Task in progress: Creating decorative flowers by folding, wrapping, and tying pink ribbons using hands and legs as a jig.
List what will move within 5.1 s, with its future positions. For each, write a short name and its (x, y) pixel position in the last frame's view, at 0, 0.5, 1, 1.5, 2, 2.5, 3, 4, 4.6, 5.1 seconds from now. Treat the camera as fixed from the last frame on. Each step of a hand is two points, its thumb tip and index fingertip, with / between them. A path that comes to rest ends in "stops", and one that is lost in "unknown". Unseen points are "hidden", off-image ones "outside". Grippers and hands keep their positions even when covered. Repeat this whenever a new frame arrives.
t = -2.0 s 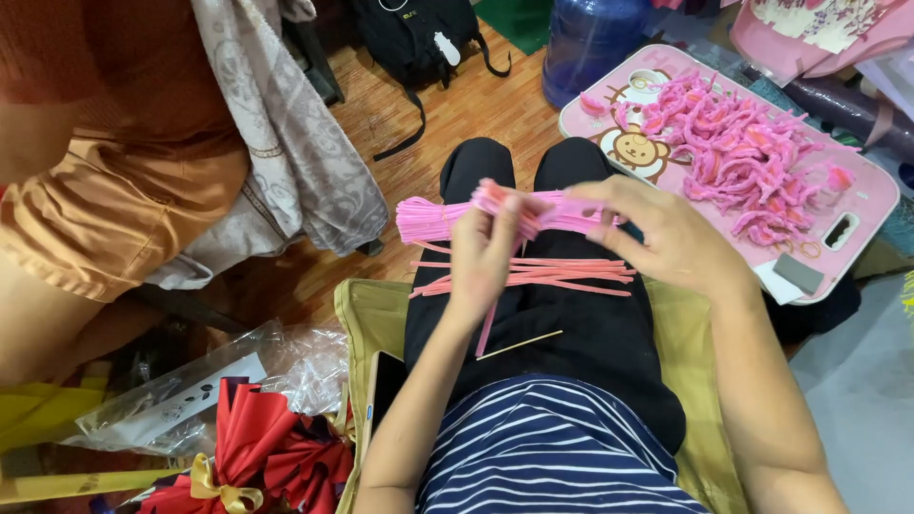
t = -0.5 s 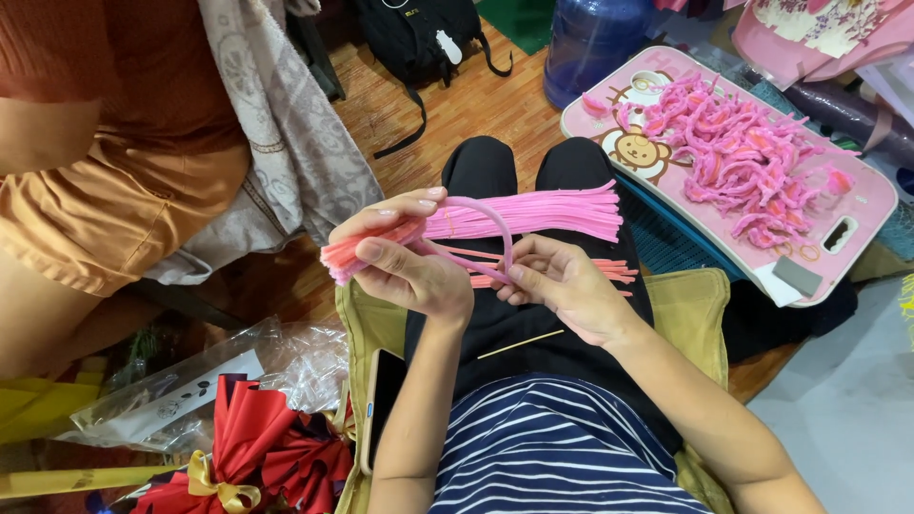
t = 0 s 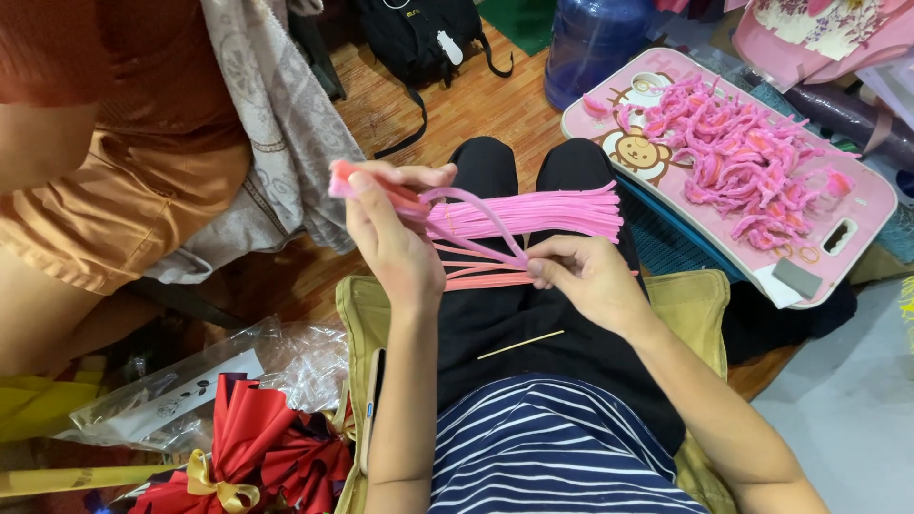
small bunch of pink and coral pipe cleaners: (426, 217) (441, 226) (432, 228) (433, 224) (434, 229) (478, 241) (541, 237) (520, 254) (501, 212) (516, 220)
left hand: (350, 176)/(396, 176) (375, 164)/(415, 175) (344, 164)/(387, 173) (344, 168)/(387, 175) (361, 162)/(390, 178) (426, 166)/(456, 178) (527, 205)/(537, 191) (526, 258)/(541, 245) (489, 197)/(486, 195) (515, 205)/(512, 211)
right hand: (525, 265)/(517, 263) (536, 276)/(531, 283) (531, 284)/(512, 282) (530, 275)/(509, 269) (520, 296)/(530, 321) (552, 230)/(539, 206) (541, 238)/(529, 242) (534, 243)/(533, 226) (544, 243)/(550, 212) (527, 234)/(519, 235)

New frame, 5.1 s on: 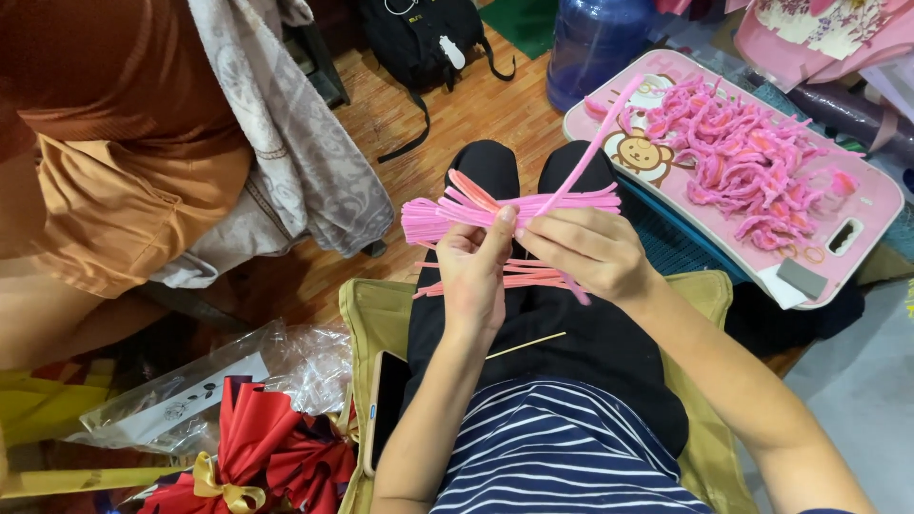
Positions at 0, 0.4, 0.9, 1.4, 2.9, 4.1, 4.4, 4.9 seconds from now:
small bunch of pink and coral pipe cleaners: (514, 224) (526, 230) (534, 226) (515, 210) (531, 228) (522, 232) (543, 241) (486, 206)
left hand: (513, 210)/(511, 216) (531, 219)/(522, 208) (543, 240)/(546, 214) (512, 207)/(527, 202) (539, 220)/(533, 226) (525, 231)/(526, 238) (550, 241)/(547, 251) (496, 203)/(491, 203)
right hand: (525, 238)/(517, 240) (529, 237)/(538, 234) (543, 216)/(539, 209) (536, 225)/(526, 211) (597, 182)/(583, 142) (573, 192)/(582, 171) (573, 190)/(582, 188) (562, 294)/(561, 300)

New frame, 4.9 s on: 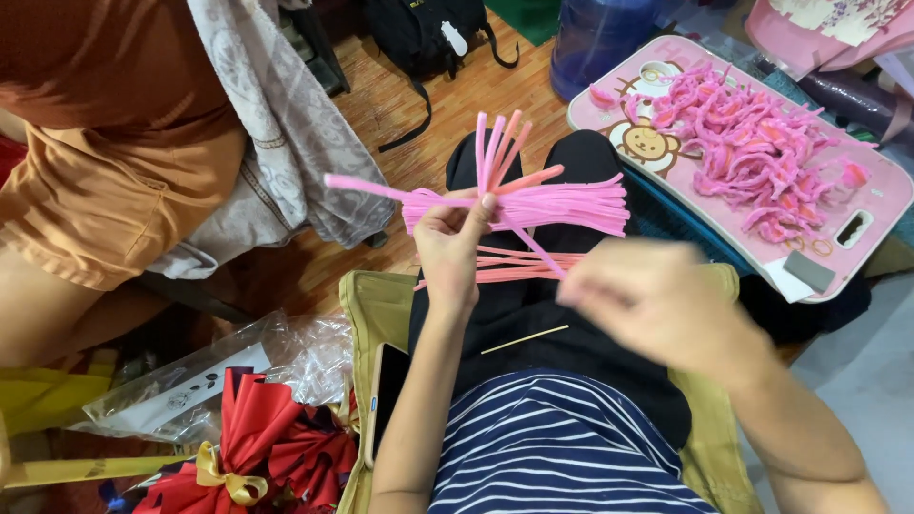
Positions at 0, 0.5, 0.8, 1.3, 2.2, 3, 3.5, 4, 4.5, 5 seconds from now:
small bunch of pink and coral pipe cleaners: (488, 197) (468, 184) (525, 199) (533, 208) (483, 143) (539, 186) (562, 197) (558, 190) (577, 213) (581, 222)
thin wooden stick: (524, 338) (516, 364) (607, 178) (648, 115) hidden hidden hidden hidden (636, 161) (646, 171)
left hand: (499, 194)/(494, 194) (476, 181)/(473, 186) (521, 209)/(531, 221) (529, 212)/(527, 212) (504, 126)/(499, 147) (544, 185)/(537, 199) (573, 187)/(557, 200) (565, 182)/(561, 194) (568, 214)/(558, 223) (576, 222)/(567, 230)
right hand: (566, 288)/(565, 294) (528, 355)/(530, 358) (627, 195)/(618, 191) (666, 142)/(666, 133) (567, 238)/(568, 239) (669, 122)/(667, 120) (603, 260)/(604, 263) (627, 224)/(626, 223) (657, 167)/(656, 180) (651, 182)/(653, 180)

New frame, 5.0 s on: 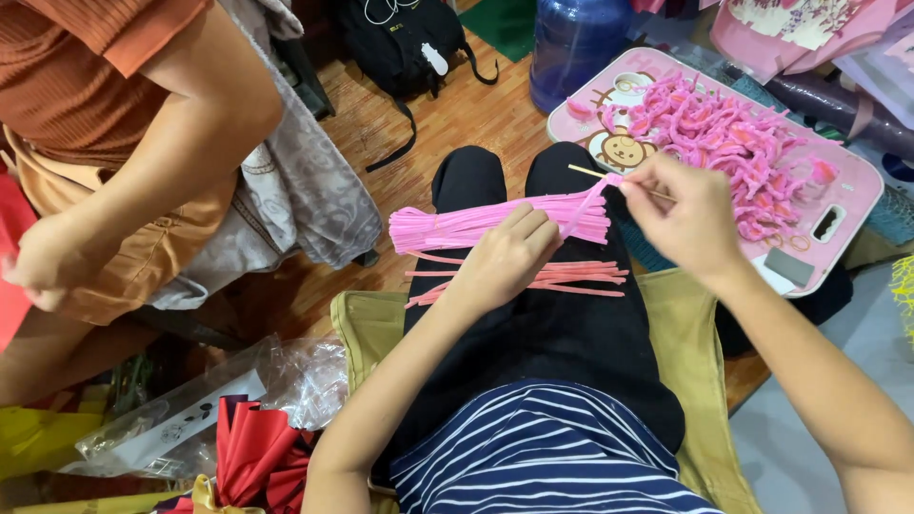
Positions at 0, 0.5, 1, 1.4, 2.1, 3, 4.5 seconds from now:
thin wooden stick: (617, 180) (616, 186) (602, 195) (607, 213) (604, 211) (601, 222) (634, 193)
left hand: (555, 232)/(546, 240) (558, 227)/(548, 237) (555, 231)/(546, 239) (558, 231)/(548, 239) (569, 235)/(560, 237) (568, 236)/(566, 236) (555, 218)/(559, 223)
right hand: (625, 189)/(627, 188) (620, 193)/(621, 192) (619, 204)/(619, 203) (615, 219)/(614, 221) (617, 212)/(617, 205) (608, 223)/(606, 224) (657, 186)/(649, 189)

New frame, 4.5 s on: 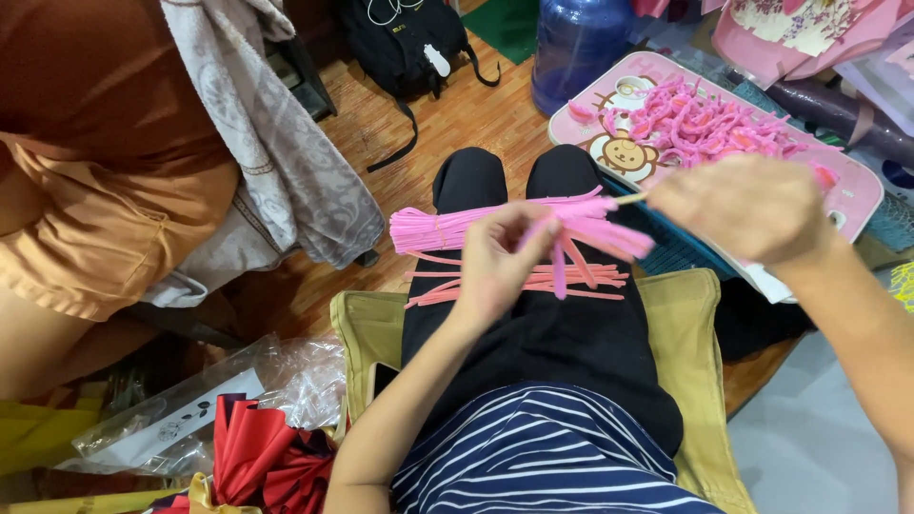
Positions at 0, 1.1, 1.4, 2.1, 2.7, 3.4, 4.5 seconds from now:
small bunch of pink and coral pipe cleaners: (563, 223) (436, 190) (465, 206) (507, 170) (489, 217) (546, 241) (541, 231)
thin wooden stick: (637, 197) (615, 132) (619, 131) hidden hidden hidden hidden
left hand: (558, 221)/(562, 226) (426, 197)/(385, 157) (461, 213)/(413, 157) (509, 172)/(521, 170) (482, 221)/(496, 228) (548, 233)/(551, 245) (537, 216)/(532, 225)
right hand: (660, 190)/(652, 193) (609, 167)/(613, 152) (618, 157)/(627, 154) (579, 253)/(583, 261) (639, 161)/(631, 160) (634, 161)/(636, 165) (552, 249)/(542, 233)

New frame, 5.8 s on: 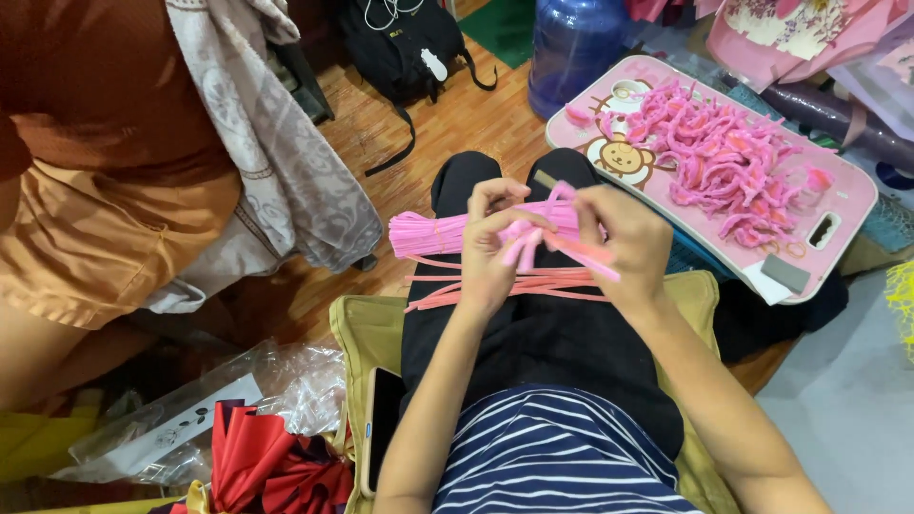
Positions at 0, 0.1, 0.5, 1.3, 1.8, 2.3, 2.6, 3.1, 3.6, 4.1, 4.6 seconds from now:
small bunch of pink and coral pipe cleaners: (543, 234) (538, 211) (544, 218) (517, 209) (523, 188) (541, 214) (552, 226) (545, 202) (540, 203) (500, 168) (519, 207)
thin wooden stick: (560, 190) (558, 192) (553, 198) hidden hidden hidden hidden hidden hidden (531, 337) (530, 347)
left hand: (547, 227)/(548, 224) (537, 211)/(530, 214) (538, 214)/(540, 216) (530, 221)/(523, 216) (524, 189)/(521, 195) (540, 222)/(540, 228) (548, 245)/(539, 251) (542, 209)/(534, 223) (541, 215)/(533, 225) (504, 174)/(504, 169) (513, 199)/(522, 192)
right hand: (567, 199)/(572, 208) (554, 233)/(551, 238) (562, 210)/(560, 219) (564, 225)/(569, 240) (551, 213)/(549, 211) (574, 230)/(573, 231) (593, 219)/(595, 229) (580, 224)/(589, 208) (588, 220)/(585, 224) (544, 334)/(545, 333) (563, 223)/(559, 209)

